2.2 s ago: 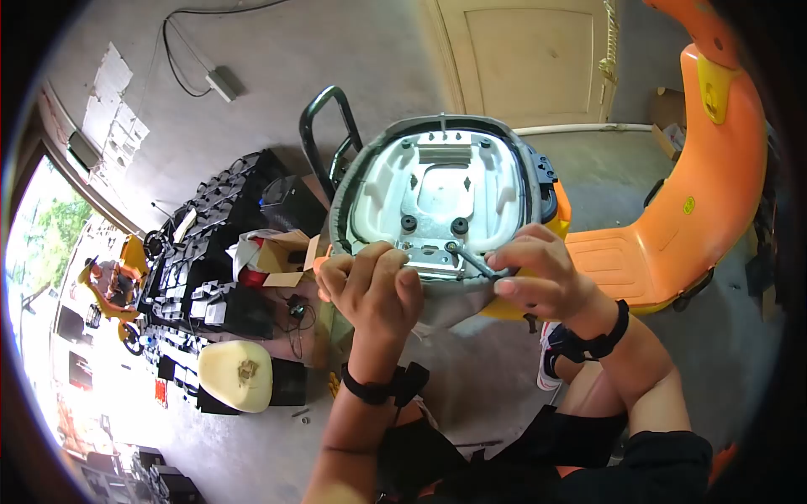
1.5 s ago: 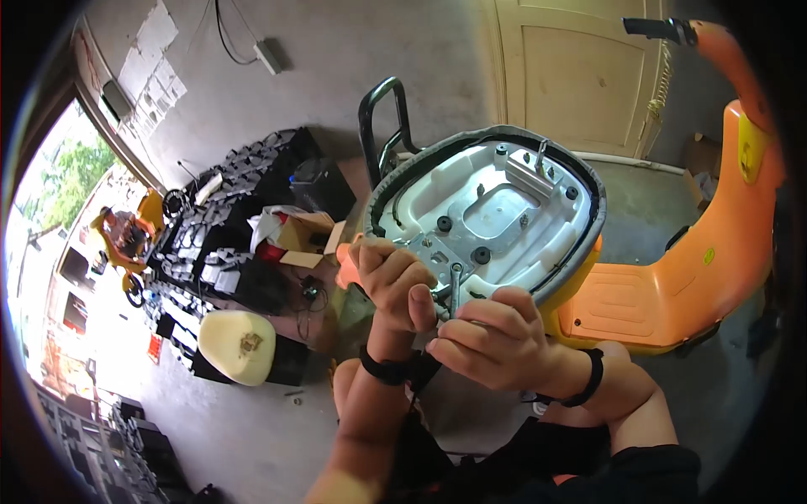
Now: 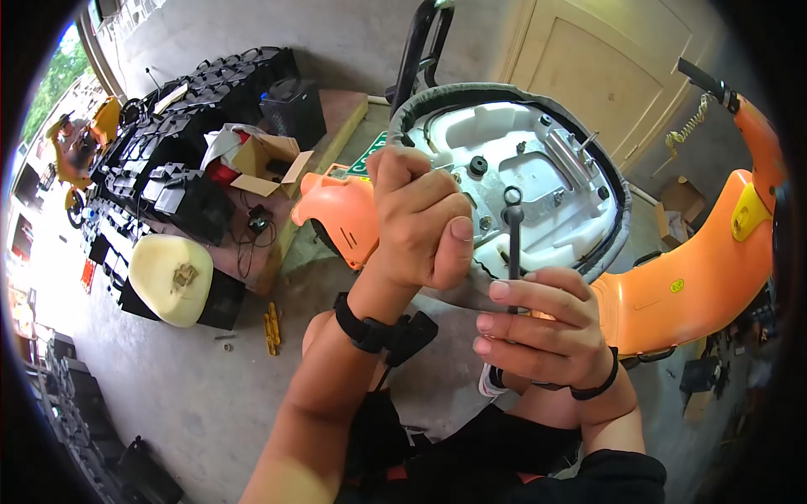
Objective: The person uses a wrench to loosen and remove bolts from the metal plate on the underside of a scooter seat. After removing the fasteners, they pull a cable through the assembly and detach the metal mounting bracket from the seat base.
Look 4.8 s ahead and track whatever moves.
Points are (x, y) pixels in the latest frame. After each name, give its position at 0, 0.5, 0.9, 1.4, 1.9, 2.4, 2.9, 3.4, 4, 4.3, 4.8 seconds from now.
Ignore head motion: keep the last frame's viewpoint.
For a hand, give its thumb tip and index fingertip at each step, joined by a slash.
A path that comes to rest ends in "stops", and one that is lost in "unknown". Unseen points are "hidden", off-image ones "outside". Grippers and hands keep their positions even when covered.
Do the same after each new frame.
dark metal ring wrench: (514, 255) (568, 214) (545, 206) (541, 218) (532, 218) (529, 217) (532, 220) (532, 221) (539, 258) (542, 274) (533, 282)
scooter seat with white base and metal plate: (507, 193) (519, 196) (524, 204) (518, 203) (526, 205) (531, 207) stops
left hand: (474, 222)/(459, 219) (469, 223)/(449, 223) (451, 215)/(433, 222) (450, 221)/(434, 225) (461, 226)/(441, 231) (463, 233)/(443, 235) (463, 228)/(446, 232) (466, 233)/(448, 235) (465, 227)/(448, 231) (460, 225)/(447, 230) (441, 237)/(437, 238)
right hand: (494, 343)/(485, 345) (611, 237)/(600, 219) (604, 223)/(589, 210) (592, 205)/(578, 192) (577, 206)/(575, 195) (569, 198)/(569, 197) (574, 206)/(583, 202) (571, 204)/(579, 207) (584, 268)/(596, 267) (563, 312)/(590, 283) (549, 326)/(570, 310)

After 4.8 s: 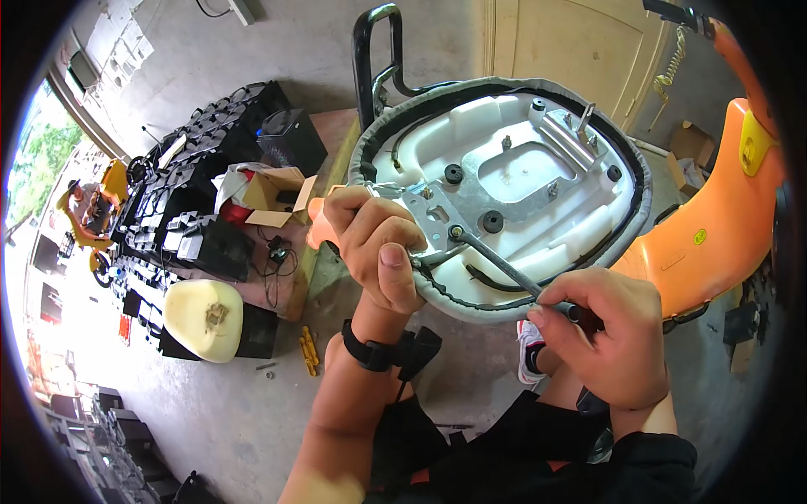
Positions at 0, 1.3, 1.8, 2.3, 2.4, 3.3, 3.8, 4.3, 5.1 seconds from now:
dark metal ring wrench: (509, 270) (504, 276) (504, 279) (483, 275) (483, 275) (469, 280) (476, 261) (487, 249) (581, 192)
scooter seat with white base and metal plate: (498, 197) (497, 194) (494, 196) (487, 197) (486, 197) (475, 198) (483, 200) (460, 199) (463, 192)
left hand: (399, 244)/(413, 242) (448, 251)/(436, 251) (449, 250)/(433, 245) (432, 246)/(422, 250) (430, 246)/(421, 251) (415, 243)/(411, 246) (419, 244)/(412, 248) (421, 249)/(415, 243) (414, 245)/(412, 240)
right hand: (536, 313)/(554, 293) (509, 329)/(516, 303) (505, 331)/(517, 312) (491, 376)/(493, 316) (498, 383)/(498, 316) (479, 375)/(488, 335) (495, 344)/(487, 345) (526, 311)/(542, 280) (633, 187)/(629, 155)

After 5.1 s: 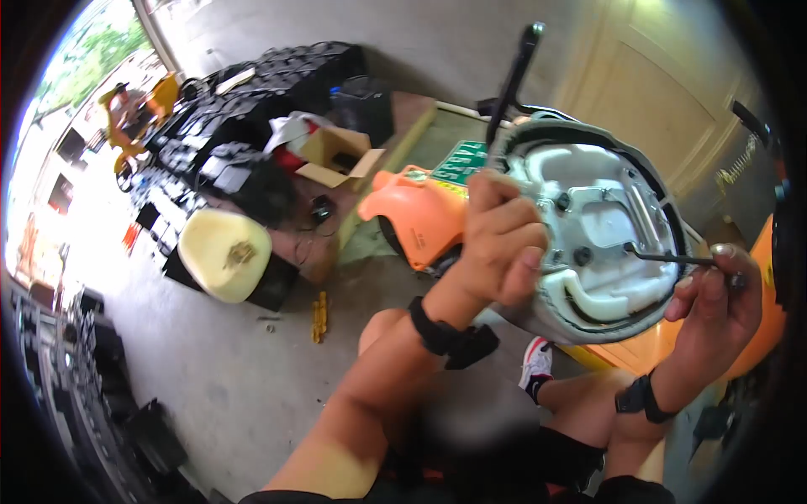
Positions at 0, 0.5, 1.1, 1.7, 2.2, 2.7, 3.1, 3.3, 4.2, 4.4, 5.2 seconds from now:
dark metal ring wrench: (678, 260) (619, 219) (609, 232) (597, 233) (597, 230) (595, 238) (596, 239) (596, 238) (599, 252) (602, 257) (603, 296)
scooter seat with white base and metal plate: (595, 227) (604, 235) (607, 240) (607, 239) (605, 240) (604, 239) (606, 238) (607, 237) (606, 238) (604, 238) (598, 238)
right hand: (713, 269)/(711, 246) (661, 183)/(646, 207) (640, 204)/(632, 219) (630, 208)/(640, 211) (632, 204)/(641, 195) (627, 221)/(638, 219) (625, 218)/(636, 217) (624, 222)/(635, 222) (628, 242)/(642, 252) (631, 252)/(647, 261) (618, 349)/(642, 320)

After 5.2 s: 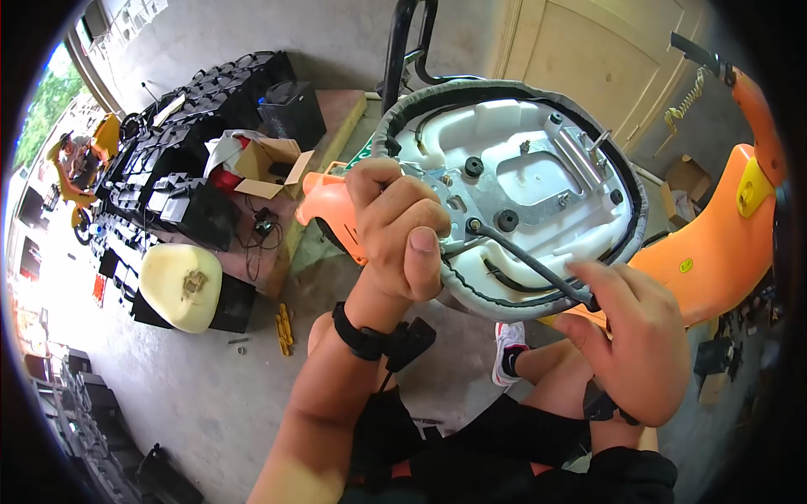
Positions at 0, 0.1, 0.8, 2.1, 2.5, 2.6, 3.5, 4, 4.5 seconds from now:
dark metal ring wrench: (532, 262) (534, 264) (539, 271) (528, 277) (527, 273) (527, 272) (522, 264) (517, 251) (505, 256)
scooter seat with white base and metal plate: (507, 197) (510, 198) (523, 195) (512, 200) (513, 201) (512, 199) (523, 197) (514, 195) (513, 195)
left hand: (441, 228)/(436, 230) (443, 228)/(437, 229) (440, 231)/(441, 230) (453, 240)/(437, 240) (450, 232)/(435, 234) (450, 230)/(434, 230) (464, 252)/(377, 186) (461, 254)/(380, 177) (453, 250)/(373, 176)
right hand: (564, 319)/(587, 282) (566, 320)/(587, 273) (556, 321)/(584, 291) (555, 330)/(580, 315) (559, 329)/(578, 315) (558, 324)/(576, 313) (540, 353)/(552, 292) (531, 327)/(555, 271) (513, 323)/(535, 293)

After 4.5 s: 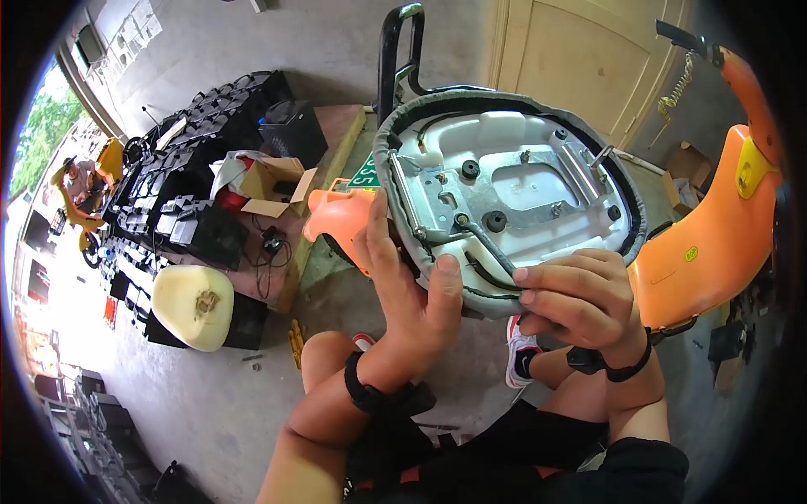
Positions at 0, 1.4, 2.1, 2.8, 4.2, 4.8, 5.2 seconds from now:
dark metal ring wrench: (503, 261) (519, 195) (513, 195) (510, 196) (528, 217) (527, 251) (519, 258)
left hand: (452, 258)/(373, 193) (447, 254)/(375, 190) (449, 256)/(377, 189) (451, 259)/(432, 209) (449, 257)/(443, 244) (440, 258)/(440, 247) (433, 248)/(434, 242)
right hand: (515, 325)/(533, 295) (563, 164)/(549, 151) (552, 168)/(559, 172) (543, 178)/(561, 171) (564, 210)/(588, 224) (556, 299)/(593, 286) (555, 316)/(579, 293)

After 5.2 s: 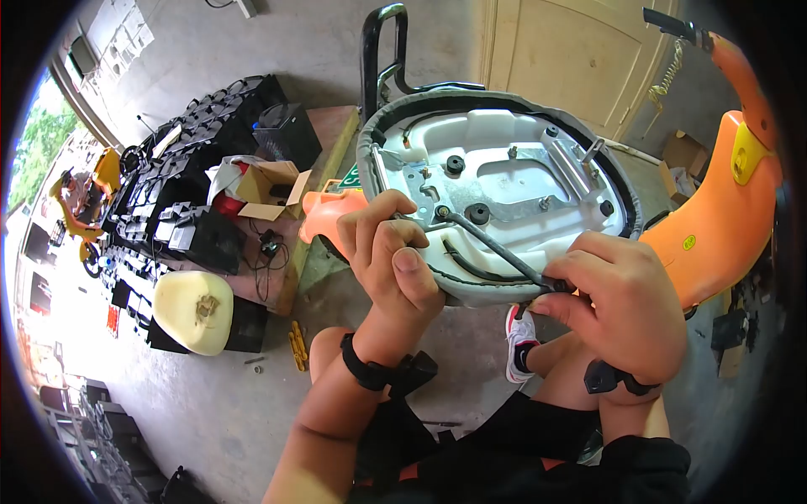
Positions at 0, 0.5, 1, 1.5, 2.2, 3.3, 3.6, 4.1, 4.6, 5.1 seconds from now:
dark metal ring wrench: (503, 252) (509, 244) (496, 245) (505, 221) (504, 209) (496, 192) (499, 194) (500, 206) (510, 228) (515, 241)
left hand: (414, 244)/(419, 238) (416, 245)/(421, 245) (413, 251)/(418, 247) (418, 246)/(420, 245) (418, 249)/(419, 247) (420, 254)/(418, 251) (419, 252)/(418, 249) (414, 252)/(418, 245) (407, 253)/(423, 242) (424, 258)/(427, 247)
right hand: (543, 309)/(566, 285) (550, 284)/(567, 268) (508, 263)/(524, 260) (522, 244)/(533, 242) (522, 206)/(525, 195) (517, 183)/(518, 177) (520, 187)/(521, 183) (523, 201)/(540, 202) (527, 250)/(554, 258) (537, 298)/(560, 253)

